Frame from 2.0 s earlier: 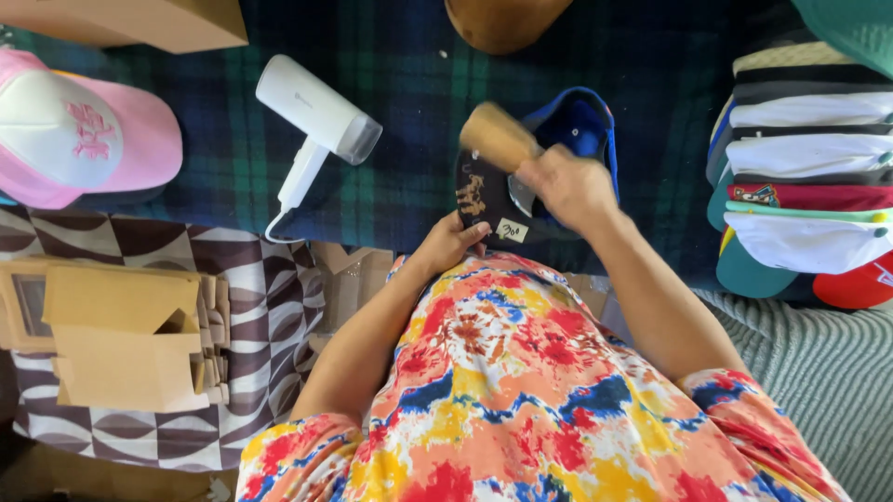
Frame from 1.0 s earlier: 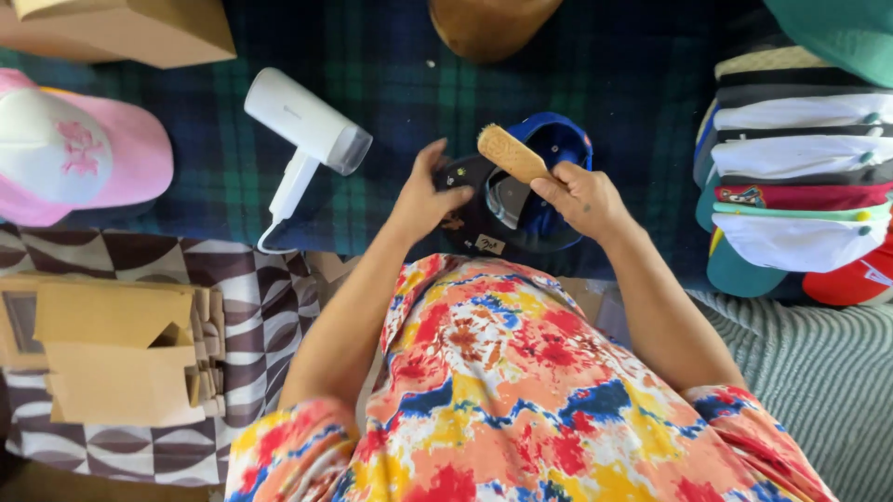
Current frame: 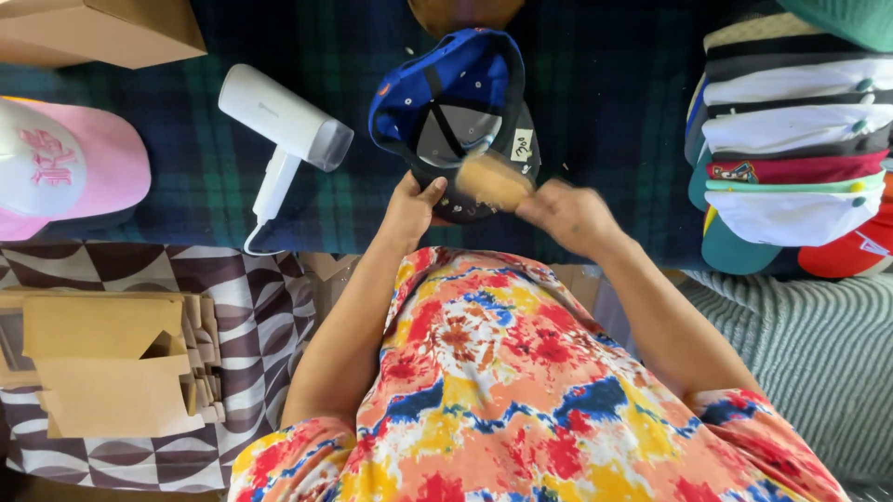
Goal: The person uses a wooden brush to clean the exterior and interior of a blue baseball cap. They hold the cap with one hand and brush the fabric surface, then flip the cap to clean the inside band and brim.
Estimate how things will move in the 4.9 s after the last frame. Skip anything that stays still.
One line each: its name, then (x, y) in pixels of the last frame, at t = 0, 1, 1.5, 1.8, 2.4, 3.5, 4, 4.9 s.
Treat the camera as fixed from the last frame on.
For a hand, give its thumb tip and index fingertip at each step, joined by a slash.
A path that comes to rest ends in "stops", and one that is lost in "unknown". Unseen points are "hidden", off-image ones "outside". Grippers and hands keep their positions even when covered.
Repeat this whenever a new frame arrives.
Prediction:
blue baseball cap: (458, 123) (459, 118) (465, 125) (463, 126) (459, 120) (497, 137) (499, 136) (513, 144)
wooden brush: (500, 185) (511, 202) (570, 127) (552, 130) (517, 194) (525, 129) (497, 167) (559, 134)
left hand: (444, 178)/(439, 170) (436, 168)/(429, 159) (444, 176)/(430, 161) (444, 179)/(434, 164) (440, 175)/(432, 164) (459, 188)/(455, 184) (452, 188)/(447, 181) (456, 191)/(446, 186)
right hand: (520, 206)/(540, 207) (529, 223)/(552, 226) (575, 157)/(591, 175) (563, 159)/(580, 168) (535, 212)/(559, 216) (541, 169)/(540, 146) (517, 195)/(525, 195) (569, 159)/(572, 148)

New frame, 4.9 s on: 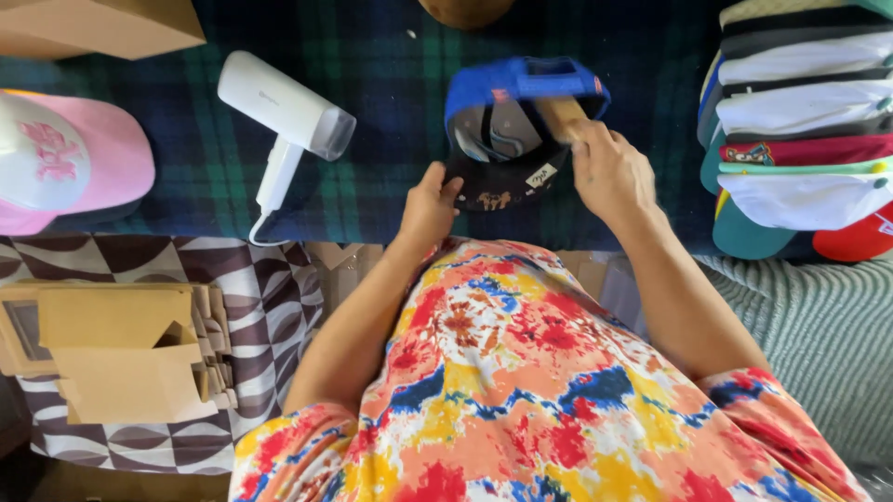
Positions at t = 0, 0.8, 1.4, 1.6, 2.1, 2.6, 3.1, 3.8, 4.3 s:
blue baseball cap: (516, 131) (503, 133) (495, 124) (491, 146) (497, 140) (500, 147) (490, 145) (487, 141) (499, 142)
wooden brush: (564, 120) (492, 158) (472, 140) (498, 159) (482, 161) (534, 115) (492, 170) (469, 168) (475, 169)
left hand: (459, 181)/(449, 176) (461, 174)/(447, 173) (455, 180)/(445, 177) (453, 189)/(446, 193) (449, 172)/(445, 174) (450, 173)/(449, 172) (438, 180)/(429, 179) (437, 183)/(437, 180) (445, 174)/(445, 170)
right hand: (574, 146)/(577, 134) (518, 175)/(522, 171) (504, 162)/(499, 150) (531, 170)/(533, 166) (504, 177)/(508, 172) (557, 140)/(562, 135) (524, 188)/(526, 178) (511, 191)/(510, 177) (502, 200)/(497, 182)

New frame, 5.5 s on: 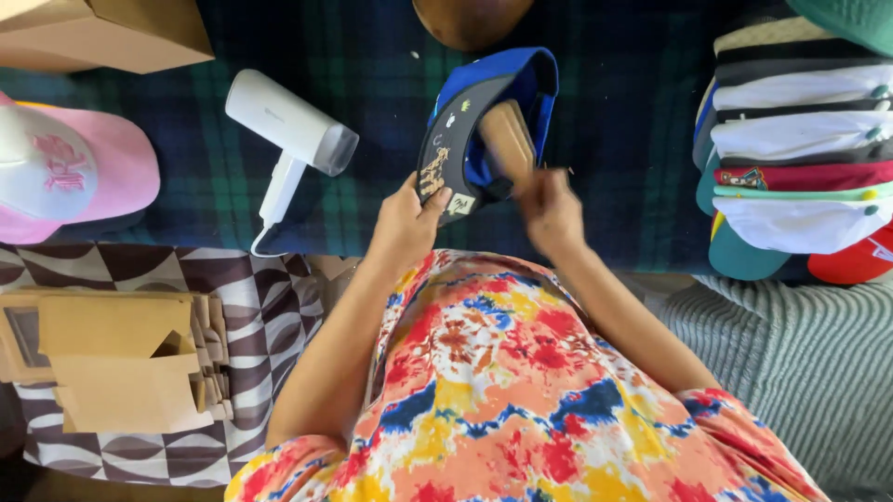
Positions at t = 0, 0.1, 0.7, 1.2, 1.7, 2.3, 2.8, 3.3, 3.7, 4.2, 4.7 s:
blue baseball cap: (488, 131) (489, 147) (494, 144) (488, 125) (482, 136) (493, 151) (489, 142) (475, 142) (481, 151) (485, 134) (494, 125)
wooden brush: (509, 142) (488, 169) (539, 139) (506, 174) (509, 153) (552, 143) (474, 188) (517, 166) (544, 139) (482, 150) (492, 160)
left hand: (450, 188)/(435, 180) (434, 184)/(419, 168) (444, 189)/(425, 176) (432, 175)/(419, 169) (424, 183)/(414, 174) (429, 191)/(412, 178) (426, 194)/(414, 186) (417, 178)/(410, 166) (415, 178)/(398, 163) (438, 119)/(431, 91) (458, 86)/(458, 74)
right hand: (526, 190)/(532, 184) (505, 199)/(516, 193) (535, 174)/(549, 174) (520, 208)/(538, 205) (514, 190)/(529, 196) (544, 172)/(566, 183) (488, 209)/(496, 224) (534, 197)/(553, 201) (547, 162)/(567, 174) (501, 176)/(524, 169) (510, 205)/(515, 200)

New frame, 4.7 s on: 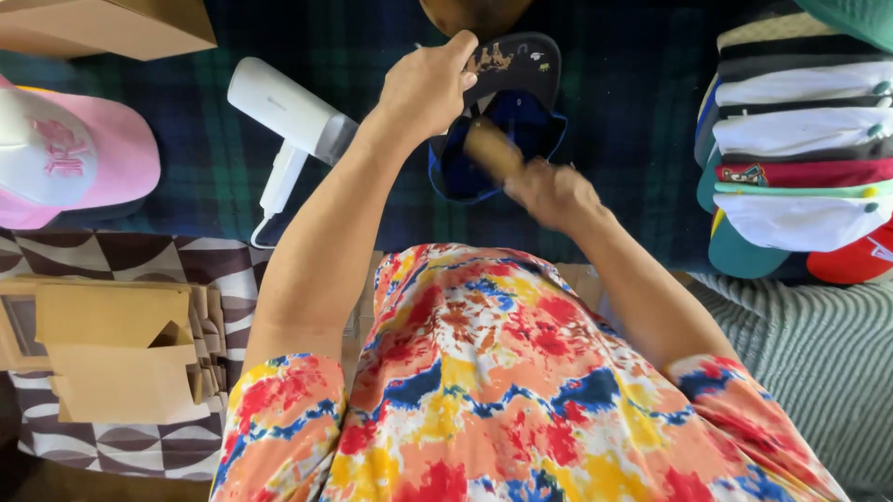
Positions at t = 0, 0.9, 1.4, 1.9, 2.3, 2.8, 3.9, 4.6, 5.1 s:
blue baseball cap: (500, 114) (506, 126) (512, 122) (516, 120) (514, 120) (516, 120) (509, 123) (514, 116) (518, 120)
wooden brush: (495, 152) (491, 192) (495, 175) (522, 154) (513, 139) (494, 202) (480, 202) (501, 206) (511, 149)
left hand: (464, 75)/(464, 62) (479, 91)/(481, 82) (486, 88)/(488, 77) (513, 98)/(508, 71) (503, 94)/(503, 72) (501, 86)/(504, 74) (483, 96)/(489, 89) (506, 95)/(498, 71) (511, 97)/(505, 74)
right hand: (514, 197)/(518, 192) (525, 211)/(536, 205) (516, 209)/(514, 202) (537, 180)/(558, 176) (518, 169)/(537, 167) (520, 225)/(536, 220) (501, 219)/(512, 212) (526, 227)/(546, 222) (528, 182)/(521, 176)

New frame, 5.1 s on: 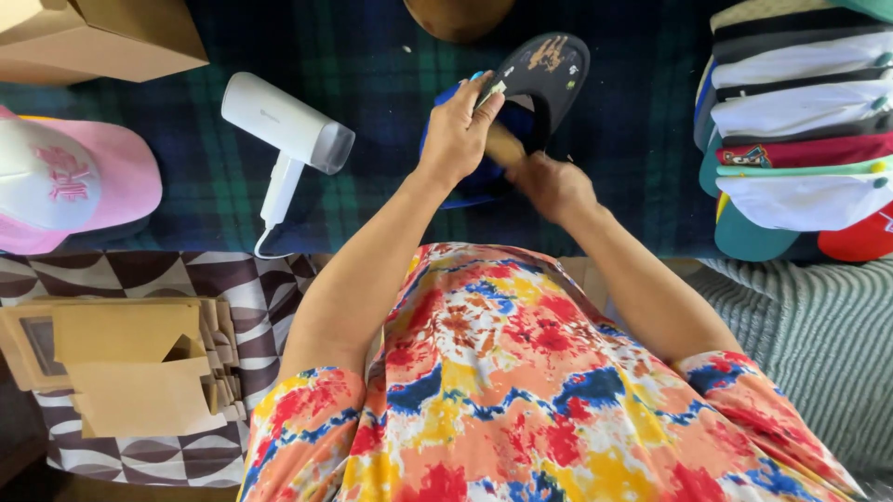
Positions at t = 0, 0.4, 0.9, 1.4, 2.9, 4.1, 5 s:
blue baseball cap: (508, 120) (498, 111) (498, 107) (504, 110) (515, 112) (491, 109) (497, 109)
wooden brush: (505, 148) (506, 192) (495, 131) (474, 193) (508, 170) (493, 123) (528, 117)
left hand: (498, 97)/(492, 74) (468, 70)/(473, 62) (479, 68)/(485, 62) (481, 72)/(483, 61) (510, 87)/(511, 72) (443, 97)/(446, 83) (451, 103)/(446, 100)
right hand: (524, 180)/(517, 174) (522, 216)/(546, 210) (506, 159)/(526, 159) (492, 211)/(501, 207) (523, 192)/(543, 179) (504, 153)/(527, 149) (538, 148)/(559, 155)

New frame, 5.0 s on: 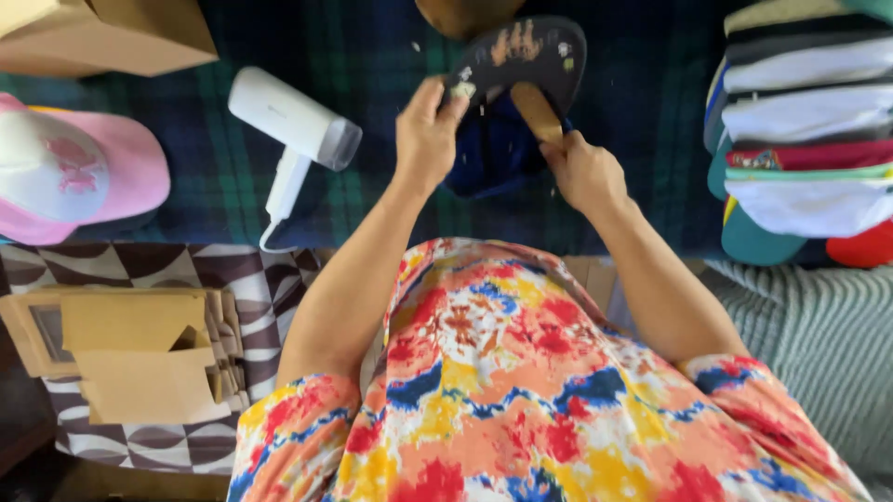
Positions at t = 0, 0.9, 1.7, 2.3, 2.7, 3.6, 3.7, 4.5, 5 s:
blue baseball cap: (508, 106) (473, 130) (474, 151) (478, 134) (489, 136) (477, 145) (493, 136) (476, 151) (476, 147)
wooden brush: (539, 114) (525, 113) (528, 126) (512, 112) (491, 132) (495, 144) (468, 159) (497, 127) (486, 120)
left hand: (461, 99)/(456, 96) (416, 189)/(407, 172) (431, 218)/(413, 187) (447, 194)/(440, 178) (454, 197)/(449, 180) (439, 197)/(433, 182) (450, 195)/(446, 183) (429, 176)/(413, 165) (425, 167)/(413, 153)
right hand: (548, 146)/(568, 153) (535, 149)/(557, 150) (545, 165)/(566, 151) (539, 146)/(539, 120) (508, 163)/(514, 142) (528, 158)/(534, 156) (492, 179)/(488, 169) (529, 147)/(524, 140) (522, 156)/(525, 149)

